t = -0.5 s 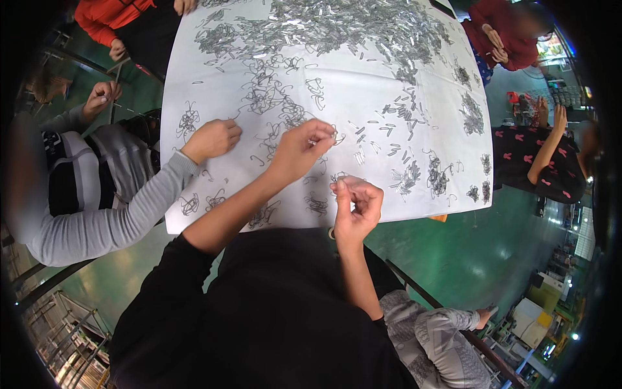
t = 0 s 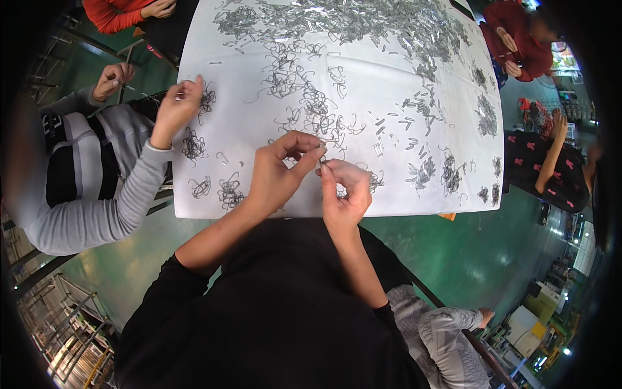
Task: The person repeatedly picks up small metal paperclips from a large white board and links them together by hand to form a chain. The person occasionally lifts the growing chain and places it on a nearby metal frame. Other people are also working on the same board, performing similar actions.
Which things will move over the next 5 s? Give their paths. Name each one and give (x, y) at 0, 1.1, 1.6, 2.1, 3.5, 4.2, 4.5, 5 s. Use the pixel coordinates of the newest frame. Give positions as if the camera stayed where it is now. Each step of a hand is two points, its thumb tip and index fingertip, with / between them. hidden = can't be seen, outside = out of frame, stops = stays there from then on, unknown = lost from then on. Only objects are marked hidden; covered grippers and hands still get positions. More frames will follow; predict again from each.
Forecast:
linked metal clip chain: (322, 167) (300, 128) (321, 143) (366, 157) (361, 167) (325, 116) (334, 126) (372, 143)
curved wire hook clip: hidden (328, 102) (341, 143) (374, 155) hidden hidden hidden hidden
small metal paperclip: hidden hidden hidden hidden (375, 150) (327, 106) (337, 116) hidden
curved wire hook clip: hidden hidden hidden hidden hidden (340, 138) (362, 133) (389, 137)
left hand: (319, 154)/(318, 145) (293, 134)/(293, 126) (312, 149)/(314, 139) (359, 158)/(364, 142) (367, 157)/(366, 150) (323, 116)/(323, 109) (332, 126)/(332, 119) (367, 146)/(378, 129)
right hand: (325, 169)/(336, 169) (334, 102)/(336, 101) (345, 140)/(349, 137) (382, 156)/(395, 162) (360, 167)/(369, 173) (342, 140)/(345, 140) (363, 138)/(369, 136) (396, 141)/(410, 151)

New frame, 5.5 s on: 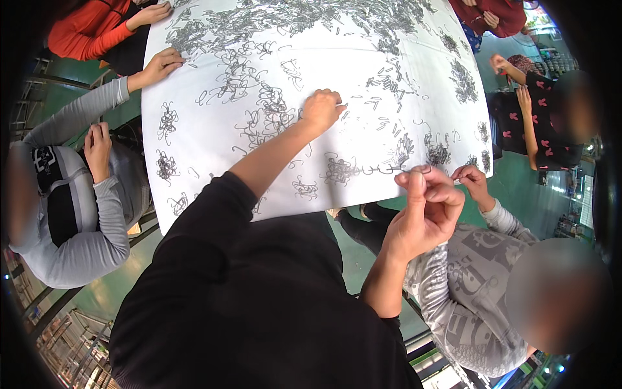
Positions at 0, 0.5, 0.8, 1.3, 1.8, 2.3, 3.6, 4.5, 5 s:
linked metal clip chain: (377, 169) (345, 144) (310, 124) (261, 121) (186, 123) (199, 144) (337, 189) (358, 276) (315, 266)
small metal paperclip: hidden (358, 76) (340, 71) (278, 62) (181, 88) (194, 105) hidden hidden hidden
curved wire hook clip: hidden hidden hidden hidden hidden (287, 98) (364, 185) hidden hidden
left hand: (341, 109)/(338, 105) (354, 85)/(353, 79) (339, 86)/(336, 74) (263, 76)/(265, 70) (181, 104)/(179, 94) (190, 118)/(191, 108) (321, 176)/(333, 149) (342, 122)/(343, 117) (342, 151)/(341, 144)
right hand: (412, 175)/(430, 194) (371, 145)/(389, 157) (338, 107)/(354, 116) (315, 100)/(319, 100) (282, 114)/(280, 115) (285, 103)/(288, 100) (368, 196)/(400, 210) (369, 290)/(382, 298) (336, 275)/(345, 283)

